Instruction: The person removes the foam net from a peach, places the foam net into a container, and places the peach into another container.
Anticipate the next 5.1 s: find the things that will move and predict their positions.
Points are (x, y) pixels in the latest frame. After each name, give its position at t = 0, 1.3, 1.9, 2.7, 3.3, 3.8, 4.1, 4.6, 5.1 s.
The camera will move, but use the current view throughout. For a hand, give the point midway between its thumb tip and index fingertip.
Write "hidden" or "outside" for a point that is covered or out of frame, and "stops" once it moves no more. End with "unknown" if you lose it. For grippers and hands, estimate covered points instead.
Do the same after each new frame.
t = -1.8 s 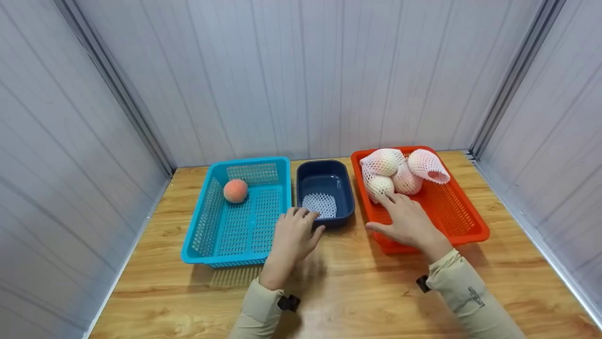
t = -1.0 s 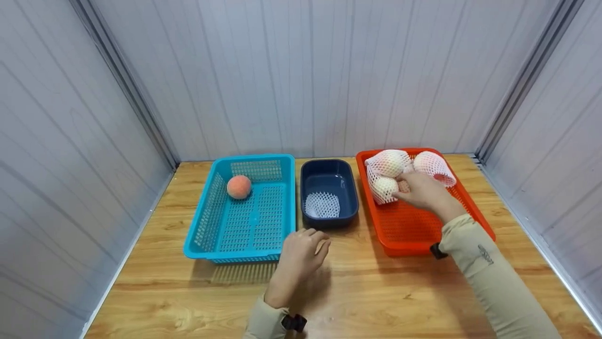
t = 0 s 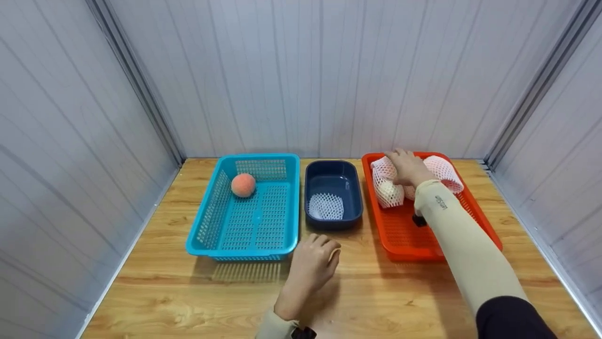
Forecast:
pink and yellow peach: (391, 169) (392, 170) (393, 170) (402, 169) (400, 189) (394, 206) (375, 224) (344, 244) (332, 256)
white foam net: (385, 169) (386, 169) (386, 169) (396, 167) (396, 188) (390, 206) (371, 223) (340, 243) (328, 255)
left hand: (336, 247) (393, 246) (396, 250) (395, 249) (393, 247) (365, 236) (338, 234) (303, 230) (293, 234)
right hand: (386, 166) (387, 168) (387, 168) (392, 167) (395, 189) (386, 207) (368, 223) (338, 244) (326, 256)

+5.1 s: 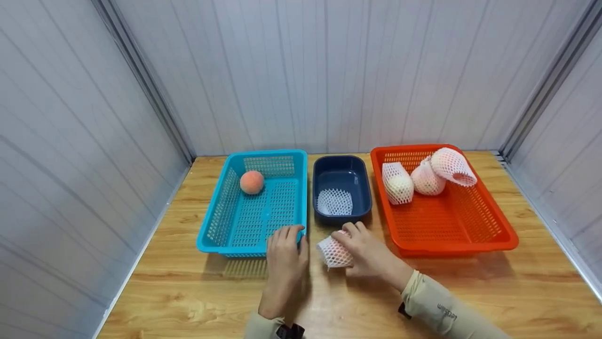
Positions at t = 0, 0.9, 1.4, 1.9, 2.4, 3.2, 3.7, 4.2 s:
pink and yellow peach: (340, 252) (344, 257) (353, 260) (354, 260) (350, 260) (351, 258) (346, 261) (343, 262)
white foam net: (336, 252) (340, 258) (351, 260) (352, 260) (349, 260) (347, 257) (341, 262) (340, 264)
right hand: (335, 252) (338, 254) (352, 257) (359, 259) (350, 258) (349, 257) (345, 257) (342, 260)

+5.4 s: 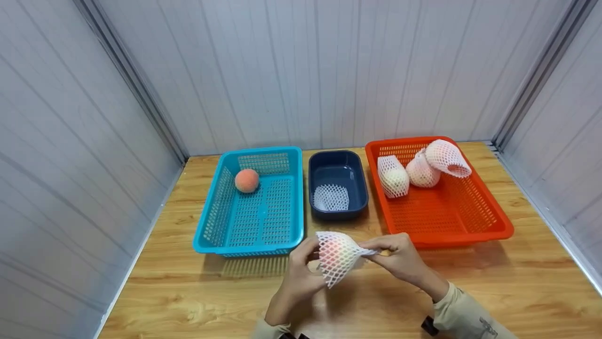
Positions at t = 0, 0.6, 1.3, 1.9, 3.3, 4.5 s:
pink and yellow peach: (337, 254) (332, 252) (328, 249) (322, 245) (266, 209) (265, 184)
white foam net: (340, 256) (350, 252) (367, 251) (374, 248) (370, 249) (365, 250)
left hand: (331, 254) (327, 249) (326, 249) (318, 245) (262, 206) (266, 179)
right hand: (359, 250) (369, 249) (386, 247) (392, 243) (387, 243) (382, 243)

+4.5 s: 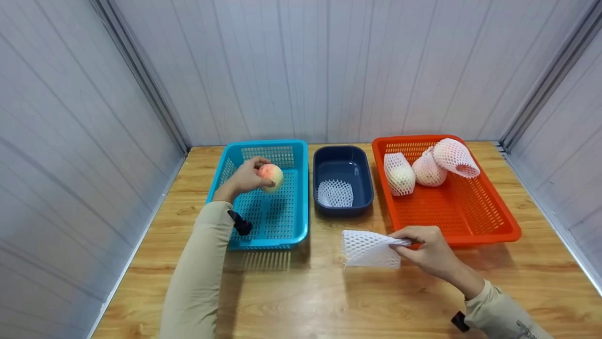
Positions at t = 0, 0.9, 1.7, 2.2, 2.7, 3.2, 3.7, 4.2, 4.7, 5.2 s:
pink and yellow peach: (269, 177) (275, 171) (275, 175) (278, 173) stops
white foam net: (371, 249) (369, 244) (338, 167) (341, 167) (338, 169) (332, 172) (334, 173) (335, 172) (328, 182) (331, 186)
left hand: (270, 172) (274, 167) (276, 171) (278, 169) (276, 168) (278, 162) stops
right hand: (388, 242) (387, 237) (352, 178) (348, 180) (340, 181) (335, 182) (338, 183) (339, 185) (327, 193) (315, 205)

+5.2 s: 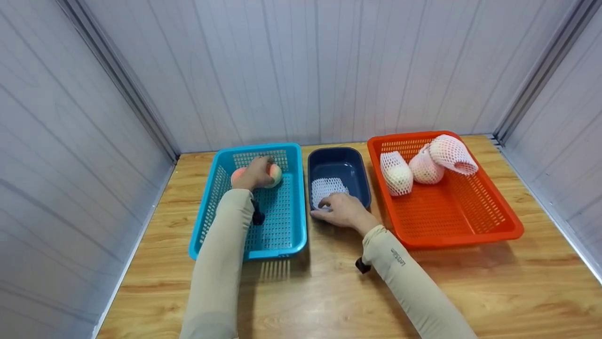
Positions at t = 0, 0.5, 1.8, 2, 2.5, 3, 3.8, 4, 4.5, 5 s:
left hand: (271, 168) (271, 167) (303, 185) (309, 195) (327, 217) (361, 225) (411, 239) stops
right hand: (312, 210) (316, 214) (340, 208) (347, 212) (364, 229) (386, 238) (436, 230) (440, 226) (448, 172) (429, 141)

